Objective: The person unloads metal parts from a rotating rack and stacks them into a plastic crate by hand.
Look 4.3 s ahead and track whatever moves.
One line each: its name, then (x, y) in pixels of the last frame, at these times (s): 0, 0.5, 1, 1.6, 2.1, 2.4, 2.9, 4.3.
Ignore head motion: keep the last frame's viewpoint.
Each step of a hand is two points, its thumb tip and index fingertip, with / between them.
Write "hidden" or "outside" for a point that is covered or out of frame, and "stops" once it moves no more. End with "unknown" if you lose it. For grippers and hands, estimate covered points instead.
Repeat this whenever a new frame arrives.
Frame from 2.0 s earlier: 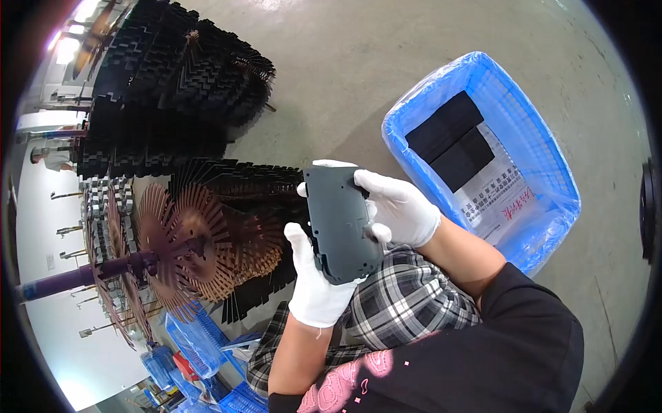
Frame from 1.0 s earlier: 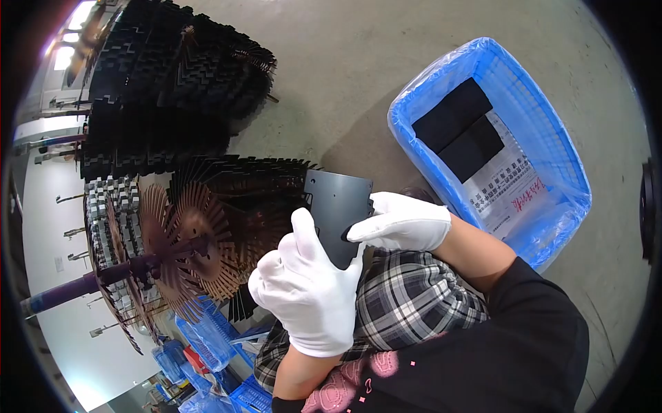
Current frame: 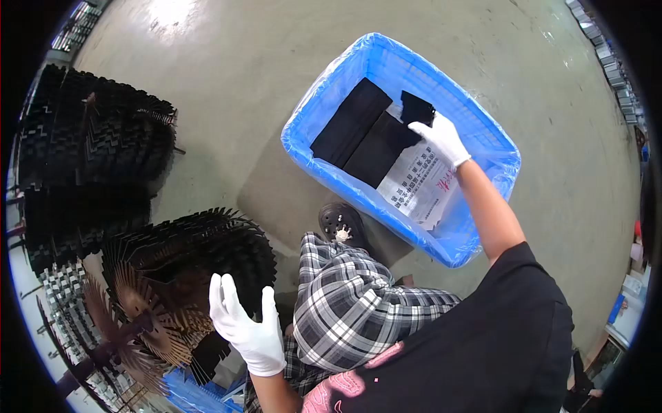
stack of black metal plates: (417, 110) (405, 122) (403, 120) (404, 121) (403, 123) (401, 120) (396, 120) hidden
left hand: (267, 294)/(222, 278) (270, 285)/(236, 264) (279, 279)/(250, 255) (284, 278)/(260, 258) (286, 275)/(263, 256) (291, 273)/(267, 253) (291, 273)/(272, 251) (283, 283)/(264, 268)
right hand: (413, 125)/(420, 116) (408, 118)/(411, 122) (406, 121)/(402, 120) (410, 121)/(407, 119) (419, 122)/(411, 120) (407, 117)/(403, 119) (394, 115)/(398, 113) (358, 76)/(363, 79)

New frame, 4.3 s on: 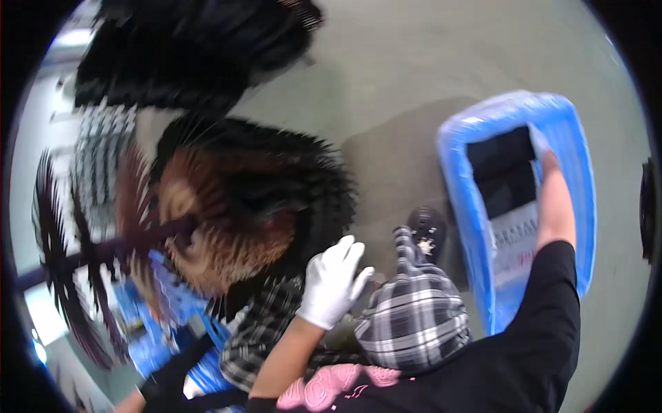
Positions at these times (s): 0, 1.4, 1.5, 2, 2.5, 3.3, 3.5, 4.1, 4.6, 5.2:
stack of black metal plates: hidden hidden hidden hidden (353, 244) (326, 234) (324, 231) (316, 227) (335, 230) (316, 237)
left hand: (367, 272)/(358, 246) (301, 224)/(284, 208) (296, 220)/(280, 205) (300, 219)/(288, 201) (321, 270)/(312, 249) (291, 242)/(283, 219) (289, 233)/(279, 211) (292, 234)/(286, 204) (289, 245)/(280, 220) (293, 249)/(283, 220)
right hand: (523, 115)/(521, 119) (318, 226)/(326, 216) (319, 224)/(331, 220) (318, 216)/(327, 215) (358, 250)/(357, 242) (325, 233)/(313, 212) (324, 230)/(312, 210) (316, 231)/(307, 205) (334, 238)/(325, 211) (317, 246)/(306, 217)

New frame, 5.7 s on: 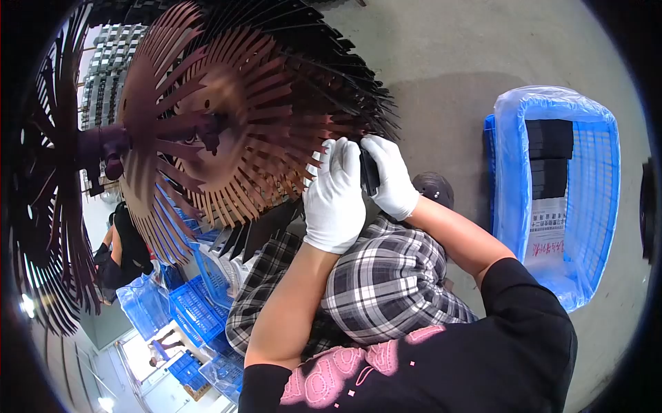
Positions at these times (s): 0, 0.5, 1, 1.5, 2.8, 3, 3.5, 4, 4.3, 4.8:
stack of black metal plates: (368, 170) (373, 167) (385, 172) (360, 179) (354, 181) (351, 183) (354, 183) (348, 195) (345, 190) (351, 200)
left hand: (350, 174)/(350, 143) (346, 182)/(340, 145) (339, 199)/(329, 164) (345, 191)/(341, 153) (336, 190)/(335, 161) (342, 194)/(335, 160) (335, 196)/(335, 161) (331, 209)/(325, 172) (331, 209)/(324, 169) (326, 215)/(308, 180)
right hand: (362, 177)/(364, 140) (374, 172)/(371, 140) (378, 174)/(379, 143) (353, 190)/(351, 150) (340, 197)/(344, 155) (342, 194)/(345, 155) (345, 196)/(348, 159) (342, 207)/(339, 169) (339, 204)/(338, 165) (348, 208)/(345, 173)

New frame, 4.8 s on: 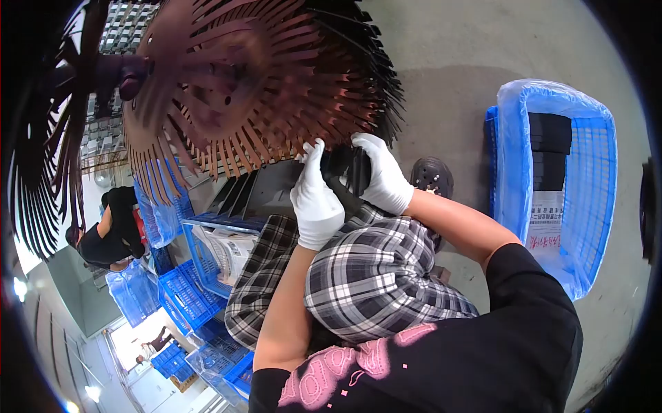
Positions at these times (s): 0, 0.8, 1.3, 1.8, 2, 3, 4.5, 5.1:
stack of black metal plates: (358, 170) (342, 166) (342, 166) (342, 167) (342, 166) (345, 159) stops
left hand: (332, 181)/(318, 142) (327, 185)/(328, 144) (328, 179)/(330, 141) (327, 181)/(322, 145) (327, 191)/(313, 160) (341, 165)/(329, 142) stops
right hand: (353, 179)/(354, 141) (339, 177)/(342, 142) (337, 172)/(342, 138) (339, 178)/(341, 140) (339, 181)/(341, 140) (333, 170)/(339, 142) (337, 180)/(340, 137) (329, 174)/(343, 137)

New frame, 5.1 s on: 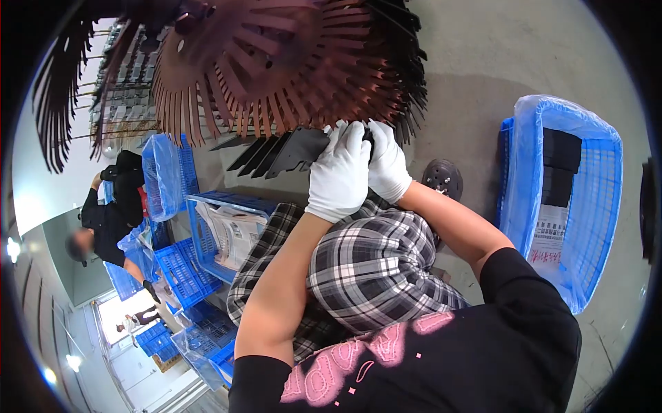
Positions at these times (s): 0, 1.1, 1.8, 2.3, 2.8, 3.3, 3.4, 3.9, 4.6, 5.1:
stack of black metal plates: (368, 145) (540, 160) (533, 183) (570, 208) (562, 379) outside outside outside (501, 385) (566, 301)
single black metal plate: hidden (385, 171) (383, 153) (412, 215) (505, 386) (500, 407) (497, 410) hidden hidden hidden
left hand: (362, 149)/(355, 124) (373, 220)/(373, 210) (368, 166)/(379, 168) (393, 241)/(386, 237) (435, 405)/outside (458, 406)/outside (458, 408)/outside (446, 403)/(445, 342) (454, 391)/(457, 361) (439, 296)/(447, 247)
right hand: (350, 158)/(368, 123) (559, 154)/(536, 123) (532, 175)/(519, 149) (571, 196)/(560, 163) (561, 395)/(569, 337) outside/(516, 409) outside outside/(498, 400) (546, 391)/(500, 385) (602, 260)/(569, 234)

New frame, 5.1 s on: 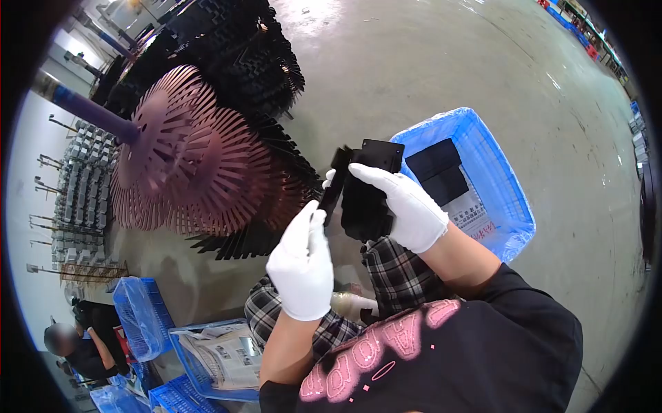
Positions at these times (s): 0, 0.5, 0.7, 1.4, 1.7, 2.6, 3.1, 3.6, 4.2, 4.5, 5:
stack of black metal plates: (370, 192) (385, 217) (377, 231) (353, 234) (359, 234) (350, 224) (383, 208) (415, 237) (441, 190) (475, 162) (461, 146)
left hand: (323, 228)/(311, 207) (355, 266)/(365, 242) (363, 261)/(372, 231) (323, 207)/(322, 187) (315, 195)/(332, 182) (291, 208)/(314, 174) (266, 210)/(317, 171) (375, 222)/(401, 214) (430, 155)/(440, 158) (349, 168)/(355, 166) (334, 201)/(338, 202)
right hand: (361, 168)/(341, 174) (370, 223)/(369, 228) (383, 266)/(376, 261) (356, 254)/(349, 215) (376, 213)/(365, 199) (371, 233)/(369, 206) (399, 234)/(404, 202) (423, 243)/(427, 222) (449, 210)/(456, 187) (473, 171)/(478, 166) (460, 153)/(466, 149)

